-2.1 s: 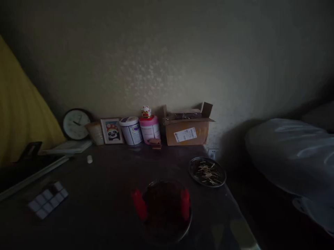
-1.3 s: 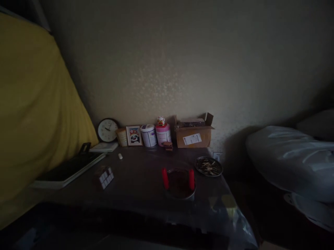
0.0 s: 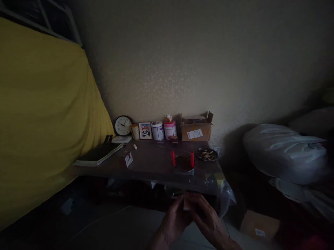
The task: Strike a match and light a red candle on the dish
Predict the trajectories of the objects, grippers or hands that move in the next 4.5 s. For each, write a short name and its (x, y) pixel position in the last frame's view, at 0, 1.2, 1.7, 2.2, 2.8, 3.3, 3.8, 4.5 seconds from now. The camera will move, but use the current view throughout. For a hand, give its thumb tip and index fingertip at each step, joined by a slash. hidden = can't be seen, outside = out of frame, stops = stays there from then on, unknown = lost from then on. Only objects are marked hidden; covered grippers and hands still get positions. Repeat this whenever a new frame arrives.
small matchbox: (187, 203) (187, 201) (189, 202) (189, 207) (189, 212) (191, 214) (190, 212) (192, 216)
left hand: (182, 195)/(191, 195) (182, 196)/(190, 194) (183, 197)/(190, 194) (183, 199)/(190, 198) (188, 204)/(193, 204) (191, 206)/(195, 214) (188, 206)/(194, 203) (191, 206)/(197, 215)
right hand: (192, 210)/(186, 201) (194, 209)/(187, 202) (196, 209)/(190, 203) (197, 199)/(194, 199) (197, 207)/(191, 206) (198, 211)/(196, 217) (200, 206)/(199, 209) (200, 211)/(193, 212)

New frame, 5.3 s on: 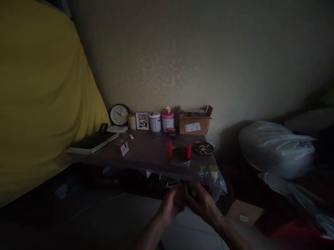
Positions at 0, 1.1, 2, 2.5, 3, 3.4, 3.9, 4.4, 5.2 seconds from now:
small matchbox: (182, 194) (180, 196) (182, 191) (183, 192) (182, 189) stops
right hand: (188, 195)/(187, 187) (181, 204)/(179, 193) (189, 193)/(186, 185) (193, 188)/(191, 184) (202, 181)/(200, 180) (203, 172)/(201, 168) (196, 184)/(193, 180) (193, 187)/(188, 182) (194, 187)/(189, 185)

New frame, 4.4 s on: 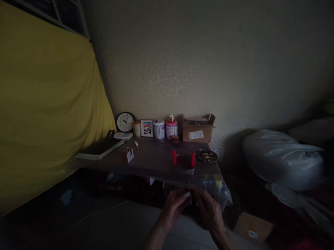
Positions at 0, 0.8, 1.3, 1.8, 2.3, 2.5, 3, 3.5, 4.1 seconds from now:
small matchbox: (186, 196) (185, 195) (185, 194) (184, 194) (183, 194) (182, 193) stops
wooden match: hidden hidden hidden hidden hidden (201, 186) (205, 182) (208, 181) (207, 174)
left hand: (185, 195)/(186, 192) (184, 195)/(186, 193) (184, 195)/(185, 195) (183, 194)/(184, 194) (183, 193)/(182, 193) (181, 193)/(182, 193) (179, 190)/(180, 192) stops
right hand: (197, 195)/(192, 191) (198, 196)/(194, 193) (197, 197)/(193, 194) (196, 196)/(192, 193) (199, 195)/(194, 195) (205, 188)/(202, 186) (211, 185)/(208, 186) (214, 185)/(211, 186) (214, 177)/(211, 178)

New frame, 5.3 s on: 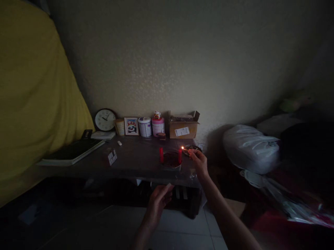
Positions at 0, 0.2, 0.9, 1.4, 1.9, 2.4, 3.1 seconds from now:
wooden match: (185, 149) (183, 149) (182, 150) (183, 149) (183, 149) (232, 146) (210, 155)
right hand: (191, 151)/(189, 153) (189, 151)/(188, 153) (187, 151)/(186, 152) (187, 151)/(186, 152) (187, 150)/(186, 151) (224, 146)/(221, 152) (214, 156)/(215, 157)

